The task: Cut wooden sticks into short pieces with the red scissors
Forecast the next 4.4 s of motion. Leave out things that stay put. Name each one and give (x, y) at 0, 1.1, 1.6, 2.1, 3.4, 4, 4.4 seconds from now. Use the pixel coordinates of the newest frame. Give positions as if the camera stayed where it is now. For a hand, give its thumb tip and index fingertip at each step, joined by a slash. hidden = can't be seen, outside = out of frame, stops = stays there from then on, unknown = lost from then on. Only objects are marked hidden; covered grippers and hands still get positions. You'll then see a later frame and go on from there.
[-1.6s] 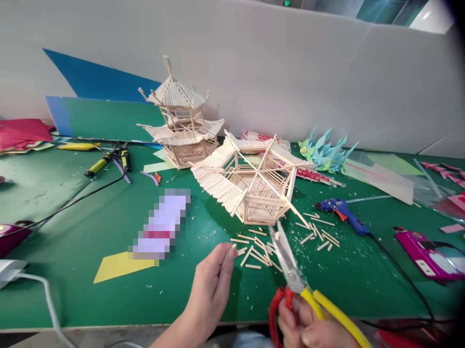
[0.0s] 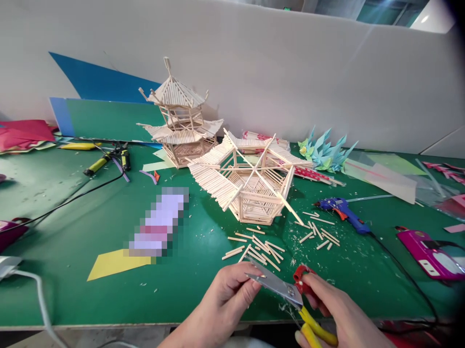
red and yellow scissors: (296, 297) (317, 266) (320, 266) (322, 266) (313, 255) (310, 252) (310, 252)
pile of short wooden stick pieces: (256, 248) (263, 248) (252, 241) (250, 241) (254, 236) (259, 237) (252, 236)
left hand: (263, 280)/(270, 296) (251, 238)/(254, 235) (279, 261)/(286, 250) (266, 251)/(271, 243) (245, 213)/(243, 219) (257, 242)/(259, 225) (231, 252)/(231, 232)
right hand: (301, 332)/(299, 302) (314, 285)/(324, 275) unknown

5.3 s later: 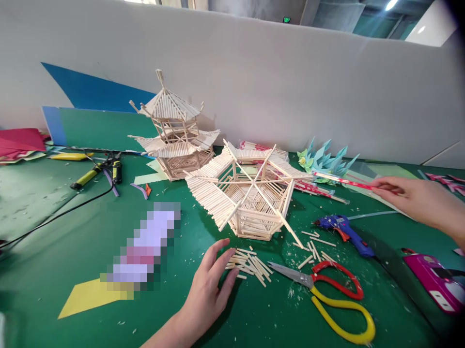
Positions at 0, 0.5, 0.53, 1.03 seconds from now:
chopsticks in red and white wrapper: (350, 183) (302, 326) (299, 328) outside
left hand: (231, 268)/(237, 253) (284, 339)/(278, 307) (280, 335)/(273, 313) (257, 332)/outside
right hand: (371, 194)/(375, 188) (335, 322)/(320, 324) (332, 321)/(317, 323) (292, 330)/outside

